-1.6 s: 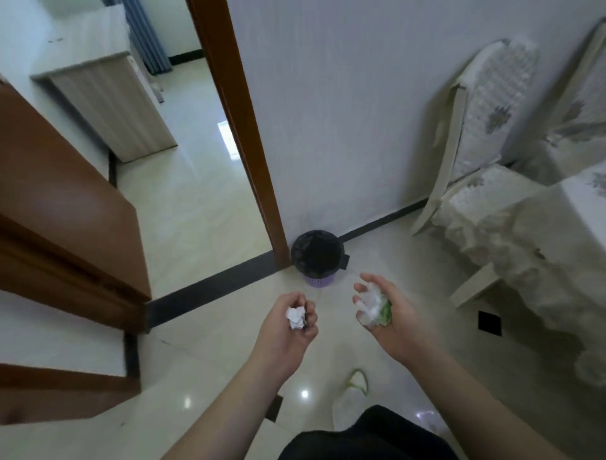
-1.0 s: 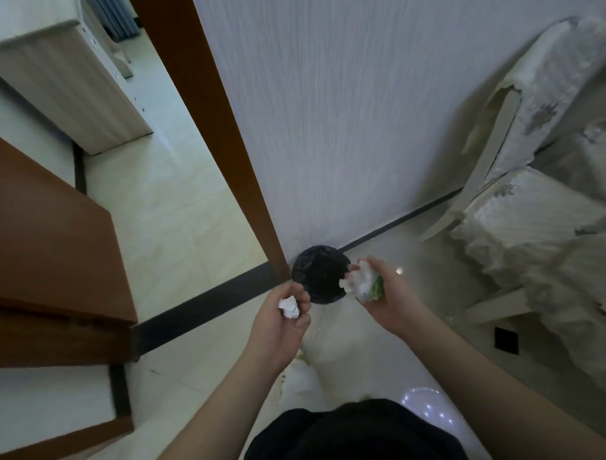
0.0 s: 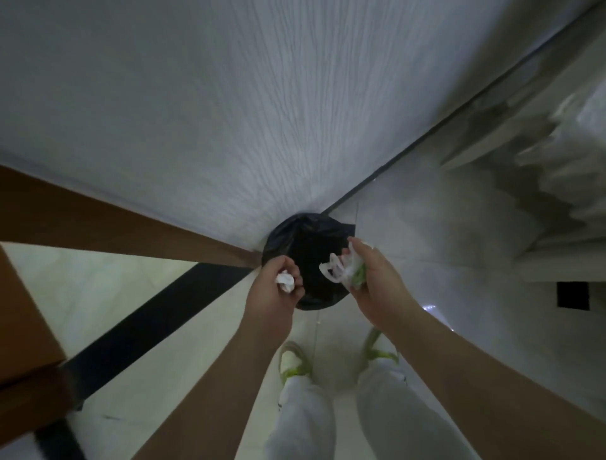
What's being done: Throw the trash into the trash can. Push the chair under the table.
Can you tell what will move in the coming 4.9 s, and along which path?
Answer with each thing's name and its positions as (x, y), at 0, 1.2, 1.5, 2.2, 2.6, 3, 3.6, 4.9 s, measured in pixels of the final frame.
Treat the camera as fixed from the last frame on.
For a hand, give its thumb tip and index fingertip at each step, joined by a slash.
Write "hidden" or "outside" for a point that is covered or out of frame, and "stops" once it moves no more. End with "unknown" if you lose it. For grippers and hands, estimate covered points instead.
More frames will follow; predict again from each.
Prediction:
crumpled white tissue: (285, 281) (309, 269) (309, 269) (309, 269) hidden hidden hidden hidden
crumpled clear and green plastic wrapper: (345, 268) (309, 285) (309, 285) hidden hidden hidden hidden hidden
left hand: (292, 261)/(289, 270) (314, 313)/(310, 289) (322, 386)/(311, 345) unknown
right hand: (348, 244)/(345, 245) (350, 301)/(344, 271) (397, 363)/(387, 312) unknown

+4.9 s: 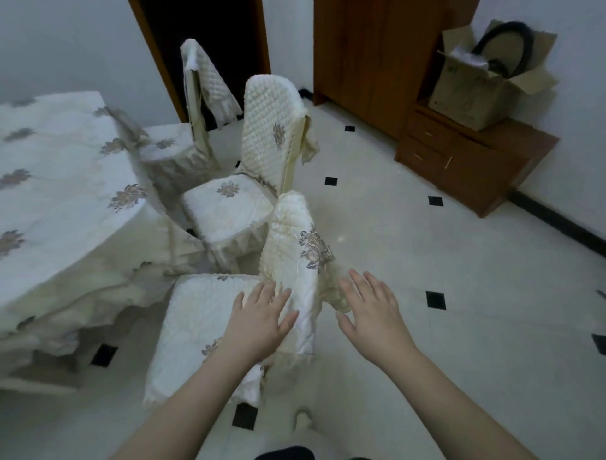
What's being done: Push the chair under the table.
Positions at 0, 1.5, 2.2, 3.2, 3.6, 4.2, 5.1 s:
dining chair with quilted cream cover: (260, 308) (264, 317) (244, 331) (175, 390) (144, 396) (116, 423) (81, 421)
left hand: (298, 310)/(289, 284) (326, 297)/(297, 297) (275, 343)/(265, 338) outside outside outside outside
right hand: (340, 313)/(343, 283) (316, 234)/(283, 235) (300, 267)/(284, 261) (173, 387)/(166, 364) (105, 394)/(110, 368) outside/(8, 458) outside

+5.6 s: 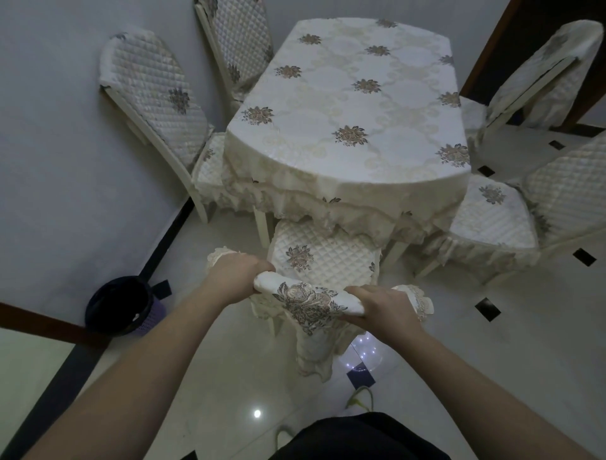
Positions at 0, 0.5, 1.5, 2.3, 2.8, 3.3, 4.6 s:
dining chair with quilted cream cover: (314, 299) (311, 283) (311, 251) (314, 264) (315, 257) (315, 256) (341, 278)
left hand: (264, 285)/(269, 276) (264, 270)/(267, 266) (272, 238)/(277, 237) (266, 242)/(268, 235) (263, 240)/(266, 235) (262, 237)/(263, 219) (441, 299)/(425, 274)
right hand: (338, 314)/(345, 294) (334, 297)/(343, 275) (335, 259)/(345, 245) (355, 259)/(347, 251) (352, 255)/(347, 245) (349, 257)/(346, 241) (507, 332)/(528, 294)

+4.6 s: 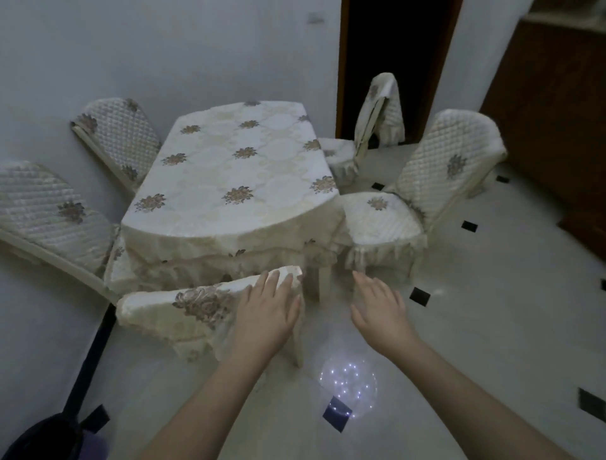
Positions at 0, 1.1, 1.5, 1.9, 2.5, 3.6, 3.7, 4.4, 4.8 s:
left hand: (296, 298)/(287, 283) (510, 203)/(495, 193) (557, 191)/(539, 182) (597, 169)/(576, 160) (556, 135)/(543, 129) (498, 121)/(478, 115) (494, 123)/(472, 124) (491, 124)/(466, 127) (488, 143)/(477, 144)
right hand: (353, 303)/(357, 269) (556, 219)/(561, 211) (598, 204)/(602, 201) outside (589, 141)/(588, 141) (504, 110)/(495, 102) (495, 109)/(483, 102) (464, 126)/(453, 126) (471, 122)/(456, 126)

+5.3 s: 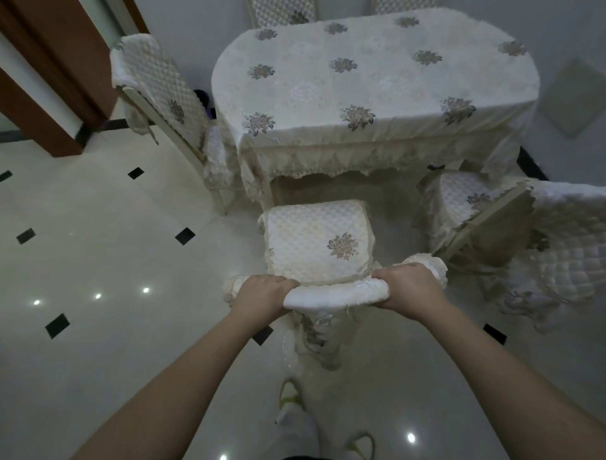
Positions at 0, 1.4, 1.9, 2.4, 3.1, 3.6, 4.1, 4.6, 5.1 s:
dining chair with quilted cream cover: (322, 280) (330, 218) (328, 211) stops
left hand: (291, 301)/(289, 301) (311, 188)/(301, 188) (303, 179)/(299, 173) (294, 190)/(289, 183) (295, 186)/(294, 179) (316, 190)/(311, 168) (344, 216)/(341, 190) (458, 254)/(457, 217) outside
right hand: (366, 300)/(381, 291) (365, 186)/(369, 175) (357, 177)/(359, 165) (348, 183)/(353, 173) (349, 182)/(351, 169) (374, 180)/(378, 156) (427, 219)/(444, 187) (560, 293)/(605, 255) outside

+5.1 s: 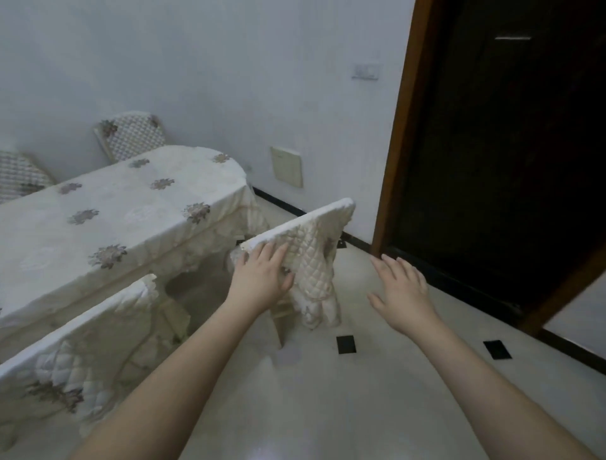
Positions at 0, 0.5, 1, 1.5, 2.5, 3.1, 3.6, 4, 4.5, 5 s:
dining chair with quilted cream cover: (294, 266) (294, 266) (299, 271) (288, 286) (272, 307) (253, 315) (238, 313) (234, 307) (242, 298) (237, 294)
left hand: (294, 271)/(284, 242) (305, 247)/(296, 222) (291, 241)/(277, 212) (280, 239)/(277, 237) (255, 272)/(258, 270) (229, 275)/(232, 274) (216, 261)/(214, 263) (204, 258)/(203, 259) (194, 259)/(199, 255) (192, 252)/(196, 249)
right hand: (368, 287)/(376, 250) (361, 237)/(365, 207) (326, 214)/(326, 192) (332, 216)/(322, 209) (315, 238)/(304, 240) (290, 240)/(279, 241) (269, 231)/(260, 233) (260, 230)/(251, 230) (254, 228)/(248, 227) (250, 221)/(243, 221)

